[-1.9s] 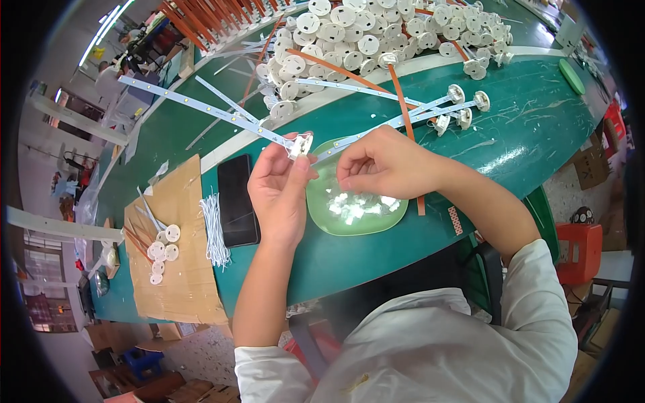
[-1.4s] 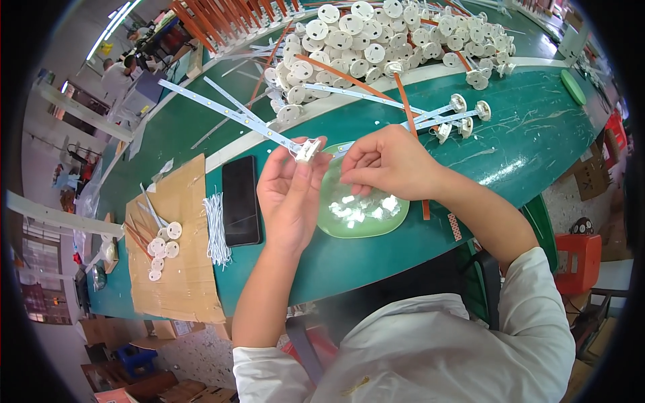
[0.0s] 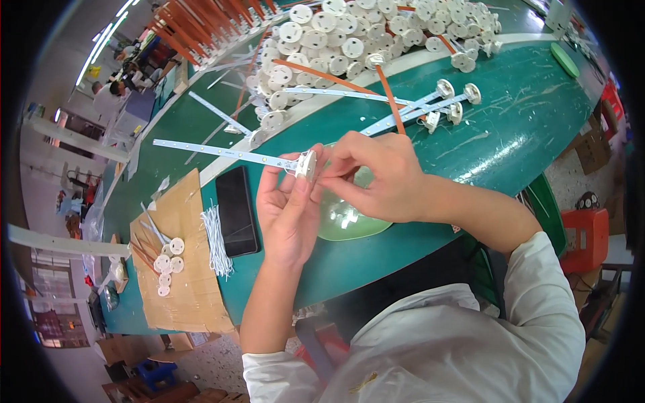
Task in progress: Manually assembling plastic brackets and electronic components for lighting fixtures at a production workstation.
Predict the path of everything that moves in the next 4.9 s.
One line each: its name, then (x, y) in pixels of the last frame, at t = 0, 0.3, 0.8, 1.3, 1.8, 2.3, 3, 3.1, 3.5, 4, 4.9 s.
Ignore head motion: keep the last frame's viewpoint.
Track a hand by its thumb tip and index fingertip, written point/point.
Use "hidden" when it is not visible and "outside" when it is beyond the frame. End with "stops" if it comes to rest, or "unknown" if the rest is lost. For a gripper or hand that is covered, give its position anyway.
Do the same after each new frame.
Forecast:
LED strip with round white base: (234, 154) (235, 156) (240, 153) (231, 164) (256, 149) (176, 144) hidden hidden hidden hidden hidden
LED strip with round white base: (398, 121) (398, 121) (398, 121) (398, 121) (398, 121) (398, 121) (398, 121) (398, 121) (398, 121) (398, 121) outside
left hand: (301, 180)/(294, 151) (317, 180)/(302, 153) (296, 181)/(288, 151) (309, 187)/(292, 156) (300, 181)/(295, 153) (252, 181)/(253, 167) (262, 327)/(265, 328) (349, 362)/(350, 359) (376, 348)/(382, 341) (389, 353)/(395, 343) (385, 346)/(391, 338)
right hand: (326, 178)/(337, 162) (331, 181)/(336, 175) (327, 182)/(326, 173) (337, 187)/(328, 179) (331, 185)/(329, 175) (327, 177)/(319, 165) (345, 129)/(340, 115) (335, 134)/(328, 121) (339, 132)/(332, 123) (403, 43)/(394, 35) (390, 38)/(391, 42)

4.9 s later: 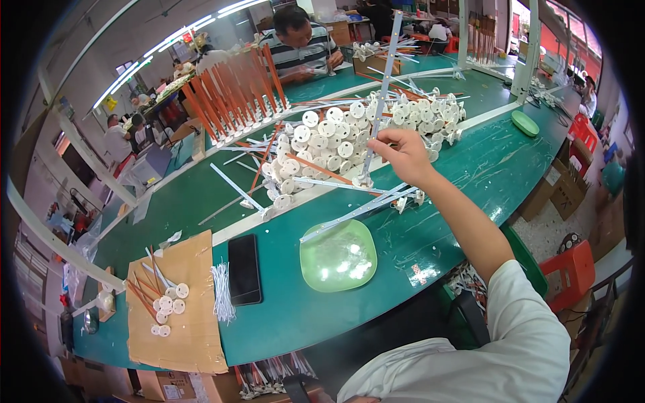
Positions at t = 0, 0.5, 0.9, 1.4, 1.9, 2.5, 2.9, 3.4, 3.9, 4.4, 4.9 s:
LED strip with round white base: (383, 96) (323, 154) (278, 181) (276, 192) (257, 185) (248, 197) (257, 228) (258, 263) (254, 259) (251, 262) (256, 269)
left hand: outside/(377, 399) (344, 380)/(347, 361) (317, 243)/(326, 230) (309, 249)/(324, 235) (296, 240)/(304, 222) (288, 232)/(291, 219) (292, 245)/(296, 225) (306, 259)/(298, 244) (298, 261)/(291, 246) (302, 262)/(292, 247) (303, 268)/(293, 251)
right hand: (371, 144)/(371, 146) (330, 189)/(332, 196) (320, 207)/(320, 205) (328, 246)/(323, 240) (324, 236)/(319, 227) (345, 266)/(343, 263) (328, 243)/(321, 232) (329, 252)/(324, 248) (323, 254)/(320, 248) (331, 256)/(321, 250) (332, 259)/(321, 250)

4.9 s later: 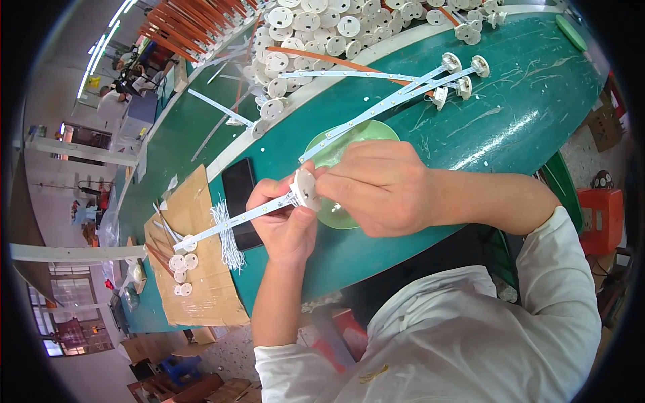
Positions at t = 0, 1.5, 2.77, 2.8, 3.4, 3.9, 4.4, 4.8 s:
LED strip with round white base: (245, 217) (214, 213) hidden hidden hidden hidden hidden hidden
LED strip with round white base: (381, 105) (381, 105) (386, 101) (388, 100) outside (219, 72) (237, 91) (207, 130)
left hand: (303, 211)/(286, 185) (262, 180)/(257, 162) (233, 151)/(251, 159) (237, 149)/(255, 159) (294, 152)/(290, 153) (314, 154)/(318, 126) (308, 164)/(326, 145) (300, 159)/(306, 129)
right hand: (344, 191)/(323, 185) (323, 175)/(315, 168) (449, 67)/(430, 55) (449, 66)/(432, 55) (415, 30)/(415, 24) (307, 133)/(302, 113) (336, 152)/(331, 144) (328, 149)/(317, 139)

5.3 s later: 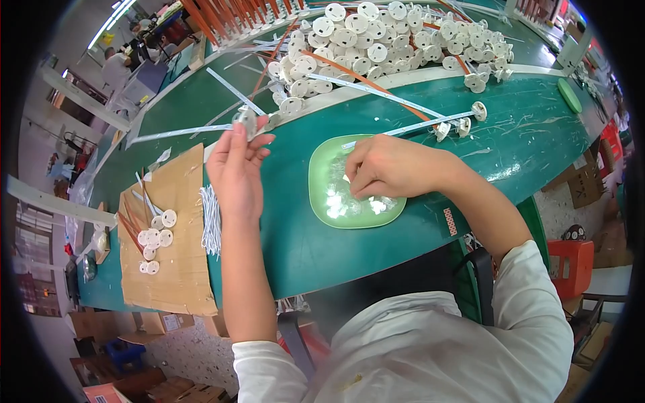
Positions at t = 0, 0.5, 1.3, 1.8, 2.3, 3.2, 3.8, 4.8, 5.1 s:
LED strip with round white base: (190, 131) (247, 121) (277, 127) (257, 142) (253, 163) (257, 151) hidden hidden hidden
LED strip with round white base: (415, 127) (415, 127) (415, 127) (415, 127) (415, 127) (415, 127) (415, 127) (412, 24) (338, 77)
left hand: (236, 125)/(251, 117) (285, 143)/(306, 125) (305, 165)/(323, 137) (299, 169)/(307, 136) (316, 172)/(302, 133) (311, 168)/(312, 134) (119, 215)/(108, 216) (369, 204)/(374, 133) (363, 184)/(369, 174)
right hand: (365, 197)/(361, 192) (347, 162)/(341, 154) (342, 169)/(339, 160) (337, 174)/(337, 163) (344, 162)/(347, 154) (339, 169)/(339, 160) (436, 87)/(432, 80) (429, 69)/(432, 67) (348, 109)/(349, 104)

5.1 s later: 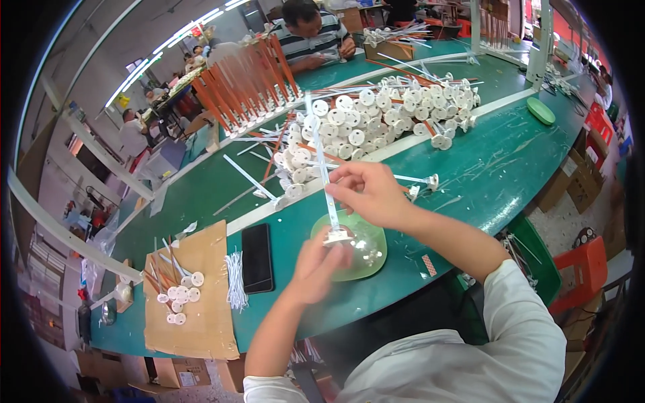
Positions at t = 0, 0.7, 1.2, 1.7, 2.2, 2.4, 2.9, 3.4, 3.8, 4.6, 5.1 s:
LED strip with round white base: (322, 166) (290, 192) (270, 179) (288, 189) (287, 192) (282, 191) (241, 202) (245, 196) (261, 207) stops
left hand: (341, 243)/(350, 236) (313, 254)/(334, 236) (307, 243)/(314, 234) (309, 251)/(325, 236) (302, 249)/(320, 239) (303, 249)/(319, 238) (280, 225)/(288, 217) (296, 231)/(303, 219) (279, 238)/(297, 218) (271, 240)/(291, 217) (283, 243)/(301, 222)
right hand: (328, 192)/(330, 187) (326, 249)/(314, 241) (333, 246)/(326, 239) (332, 247)/(328, 245) (329, 250)/(323, 246) (330, 250)/(325, 245) (343, 263)/(339, 255) (334, 257)/(338, 255) (319, 268)/(318, 264) (324, 253)/(321, 248) (325, 270)/(325, 267)

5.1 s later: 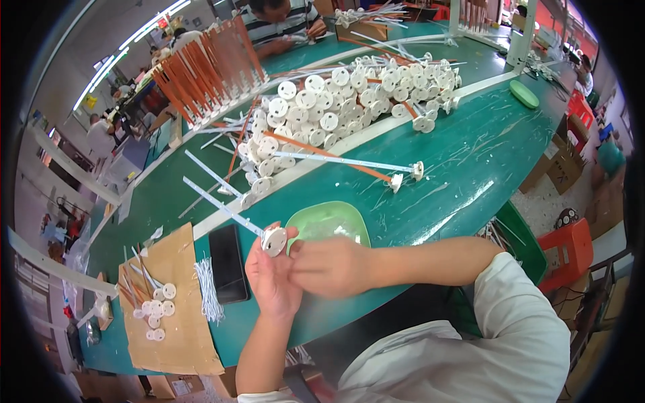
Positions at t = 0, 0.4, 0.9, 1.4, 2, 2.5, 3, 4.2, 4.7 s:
LED strip with round white base: (229, 212) (239, 206) (230, 211) (238, 263) (232, 267) hidden hidden hidden hidden
LED strip with round white base: (346, 161) (346, 161) (346, 161) (346, 161) (346, 161) (346, 161) (346, 161) (260, 161) (275, 156)
left hand: (255, 252)/(274, 224) (259, 250)/(283, 225) (249, 253)/(268, 224) (283, 261)/(281, 225) (291, 259)/(283, 231) (153, 255)/(153, 269) (145, 261)/(133, 265) (291, 220)/(305, 204) (300, 225)/(315, 208)
right hand: (307, 277)/(306, 273) (303, 280)/(294, 269) (312, 274)/(305, 269) (314, 249)/(316, 245) (319, 253)/(310, 249) (330, 186)/(332, 181) (382, 150)/(386, 142) (309, 198)/(306, 176) (324, 220)/(314, 214)

